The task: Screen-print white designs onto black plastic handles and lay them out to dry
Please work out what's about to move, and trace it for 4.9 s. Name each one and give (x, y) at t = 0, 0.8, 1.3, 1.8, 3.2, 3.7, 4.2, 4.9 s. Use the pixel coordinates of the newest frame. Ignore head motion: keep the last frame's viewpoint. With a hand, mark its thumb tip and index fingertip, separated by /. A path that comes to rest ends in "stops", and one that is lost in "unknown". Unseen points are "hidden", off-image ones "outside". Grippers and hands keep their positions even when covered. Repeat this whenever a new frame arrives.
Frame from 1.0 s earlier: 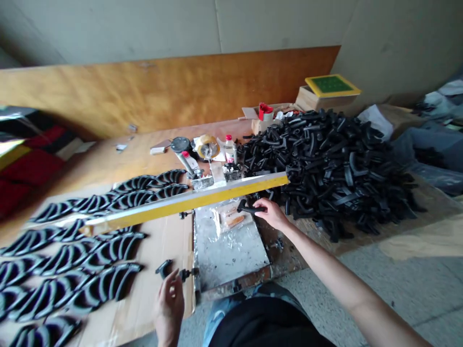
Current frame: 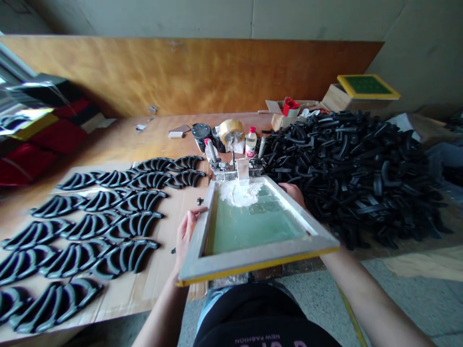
yellow-edged screen printing frame: (250, 222) (246, 228) (249, 231) (244, 189) (244, 183) (244, 183) (249, 226) (247, 227)
small squeegee: (243, 170) (242, 213) (238, 185) (241, 169) (241, 169) (241, 169) (241, 169) (244, 214)
black plastic handle: hidden hidden hidden (247, 208) (174, 260) stops
black plastic handle: hidden hidden hidden hidden (282, 195) (243, 210) hidden hidden
left hand: (193, 212)/(207, 211) (216, 231)/(212, 223) (211, 228)/(209, 219) (197, 193)/(205, 188) unknown
right hand: (279, 186)/(275, 183) (249, 215)/(247, 218) (241, 192)/(235, 180) (255, 210)/(255, 202) (291, 189)/(284, 183) (245, 214)/(240, 209) (272, 190)/(268, 184) (251, 212)/(249, 215)

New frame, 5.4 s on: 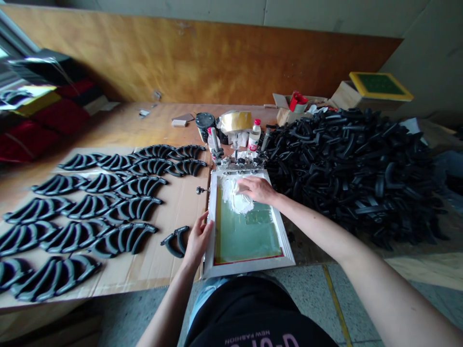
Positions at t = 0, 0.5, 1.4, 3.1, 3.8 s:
yellow-edged screen printing frame: (245, 220) (249, 169) (211, 175) (246, 222) (245, 219)
small squeegee: (238, 188) (246, 159) (246, 159) (246, 159) (244, 198)
black plastic handle: hidden (247, 201) (166, 248) stops
left hand: (213, 220)/(209, 213) (188, 175)/(204, 171) (173, 250)/(178, 258) (207, 214)/(209, 209) (215, 220)/(211, 213)
right hand: (242, 193)/(236, 187) (261, 195)/(260, 187) (315, 211)/(313, 207) (271, 176)/(270, 169) (248, 202)/(247, 204)

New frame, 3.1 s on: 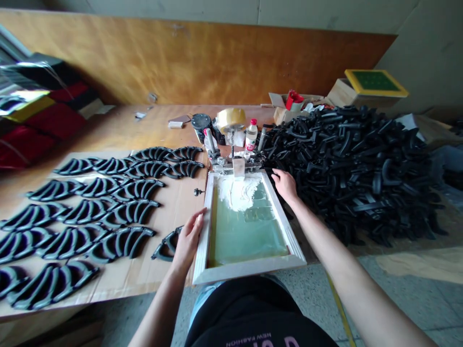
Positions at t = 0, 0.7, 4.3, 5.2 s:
small squeegee: (239, 169) (240, 198) (242, 169) (241, 207)
left hand: (204, 215)/(206, 210) (212, 221)/(208, 215) (204, 216)/(207, 211) (213, 222)/(210, 215)
right hand: (269, 175)/(267, 168) (245, 202)/(244, 205) (269, 173)/(269, 162) (245, 208)/(241, 210)

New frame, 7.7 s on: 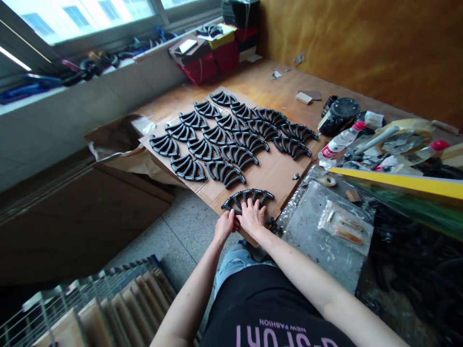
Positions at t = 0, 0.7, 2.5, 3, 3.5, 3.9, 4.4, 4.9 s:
yellow-edged screen printing frame: (402, 188) (402, 188) (402, 188) (402, 188) (402, 188) (440, 220) (395, 240) (362, 254)
nested bunch of black handles: (247, 200) (278, 160) hidden hidden hidden (291, 167) stops
black plastic handle: hidden hidden (437, 343) (434, 281) (348, 225) (339, 222) (344, 223) hidden
left hand: (233, 209)/(236, 219) (248, 202)/(247, 208) unknown
right hand: (237, 215)/(243, 205) (263, 168)/(270, 165) (412, 339)/outside (437, 284)/(427, 270) (346, 230)/(340, 224) (327, 227)/(331, 211) (342, 220)/(345, 211) (395, 212)/(417, 197)

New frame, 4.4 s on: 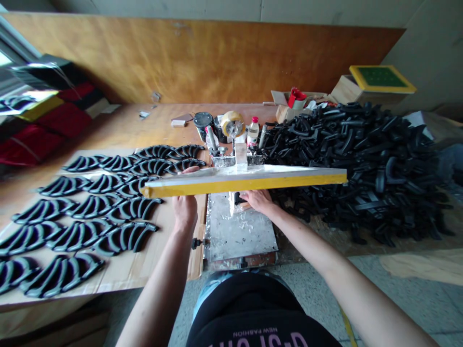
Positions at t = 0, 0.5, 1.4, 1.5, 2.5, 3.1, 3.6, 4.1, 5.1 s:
yellow-edged screen printing frame: (241, 196) (242, 217) (241, 216) (240, 218) (239, 167) (239, 167) (239, 167) (239, 167) (240, 215)
small squeegee: (241, 156) (241, 156) (239, 193) (237, 176) (243, 152) (243, 152) (243, 152) (243, 152) (243, 172)
black plastic handle: (241, 199) hidden hidden hidden (224, 198) (225, 193) (190, 212) (185, 223) (189, 225)
black plastic handle: hidden hidden hidden hidden hidden hidden (301, 179) (245, 198) hidden
right hand: (241, 197)/(240, 190) (252, 172)/(251, 157) (240, 196)/(236, 194) (238, 182)/(232, 170) (242, 208)/(244, 207) (310, 208)/(305, 207) (300, 180)/(304, 175) (250, 202)/(249, 200) (247, 174)/(244, 167)

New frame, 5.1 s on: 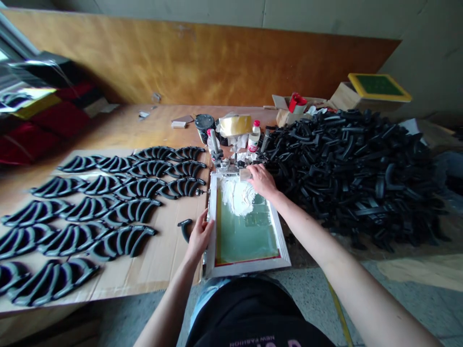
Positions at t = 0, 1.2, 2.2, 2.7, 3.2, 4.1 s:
yellow-edged screen printing frame: (244, 220) hidden (247, 176) (247, 176) (247, 176) (248, 220)
small squeegee: (245, 175) (245, 159) stops
black plastic handle: hidden hidden hidden (277, 193) (246, 202) hidden
right hand: (249, 178)/(246, 171) (272, 168)/(271, 162) (287, 177)/(285, 174) (277, 186)/(280, 183) (256, 205)/(252, 203) (281, 181)/(278, 175)

